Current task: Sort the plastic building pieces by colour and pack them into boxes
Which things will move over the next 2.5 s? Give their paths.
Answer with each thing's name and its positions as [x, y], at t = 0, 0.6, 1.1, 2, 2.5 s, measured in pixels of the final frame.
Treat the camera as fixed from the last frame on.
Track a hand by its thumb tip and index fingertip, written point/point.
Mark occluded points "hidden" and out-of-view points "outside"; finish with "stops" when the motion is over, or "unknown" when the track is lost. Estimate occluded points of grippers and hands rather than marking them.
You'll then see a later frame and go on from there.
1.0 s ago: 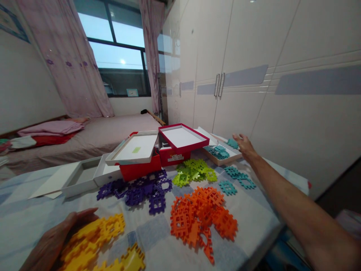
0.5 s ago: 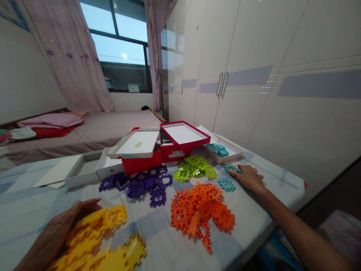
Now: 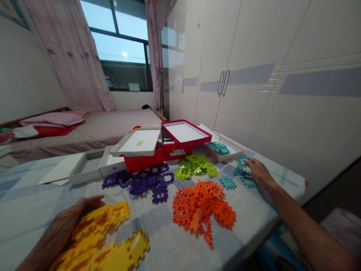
left hand: [89, 196]/[102, 200] [89, 197]/[102, 201] [92, 203]/[102, 201] [89, 197]/[103, 200] [88, 198]/[101, 201]
right hand: [244, 161]/[242, 167] [244, 175]/[245, 167] [235, 169]/[235, 167] unknown

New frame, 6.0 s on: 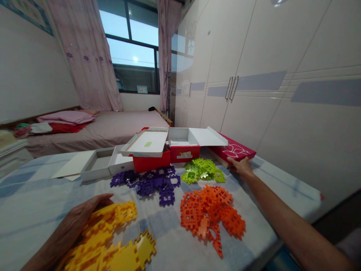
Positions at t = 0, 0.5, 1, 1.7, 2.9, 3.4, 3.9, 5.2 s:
crimson shoebox with hinged lid: [184, 146] [184, 146] [184, 146] [184, 146] [198, 145] stops

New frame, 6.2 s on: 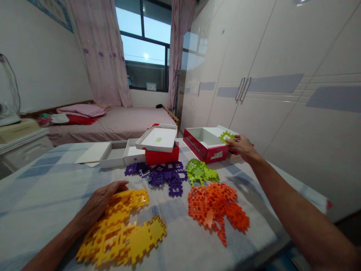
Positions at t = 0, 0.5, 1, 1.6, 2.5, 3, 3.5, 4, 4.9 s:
bunch of lime green pieces: [202, 172] [195, 172] [195, 168] [211, 133] [203, 145] stops
lime green building piece: hidden hidden hidden [213, 179] [214, 168] hidden hidden hidden hidden
right hand: [224, 141]/[229, 139] [196, 183]/[196, 162] [202, 175]/[198, 160] [209, 136]/[216, 123] [213, 163]/[216, 162] [190, 173]/[187, 155] [195, 176]/[190, 167] [200, 167]/[195, 160] [205, 140]/[203, 135]

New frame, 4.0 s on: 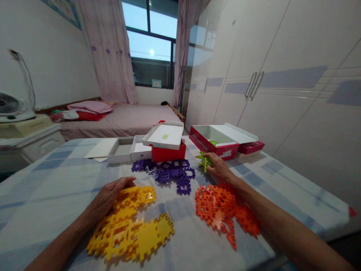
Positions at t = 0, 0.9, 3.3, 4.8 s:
right hand: [207, 166]/[202, 158] [213, 138]/[210, 132] [230, 126]/[238, 119] [203, 135]/[207, 135]

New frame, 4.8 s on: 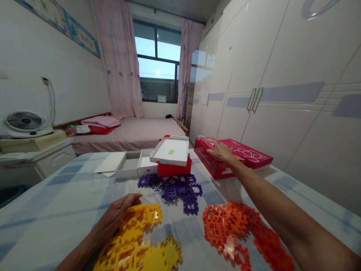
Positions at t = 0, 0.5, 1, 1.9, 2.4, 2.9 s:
white-lined lid with green sticker: [171, 151] [171, 151] [171, 151] [171, 150] [261, 157] [313, 236]
left hand: [135, 196]/[143, 200] [135, 196]/[143, 202] [135, 197]/[143, 200] [135, 195]/[144, 201] [135, 199]/[142, 199] [134, 197]/[140, 194]
right hand: [208, 150]/[213, 149] [205, 146]/[209, 147] [211, 164]/[215, 154] [184, 155]/[186, 158] [301, 175]/[297, 169] outside/[354, 254]

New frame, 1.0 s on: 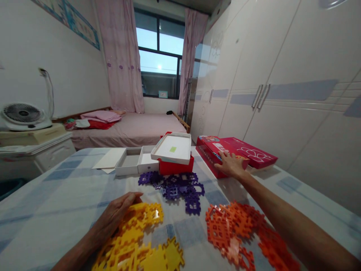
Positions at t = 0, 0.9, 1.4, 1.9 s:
white-lined lid with green sticker: [173, 148] [173, 148] [268, 158] [321, 242]
right hand: [213, 162]/[217, 153] [186, 153]/[187, 156] [311, 178]/[306, 172] outside

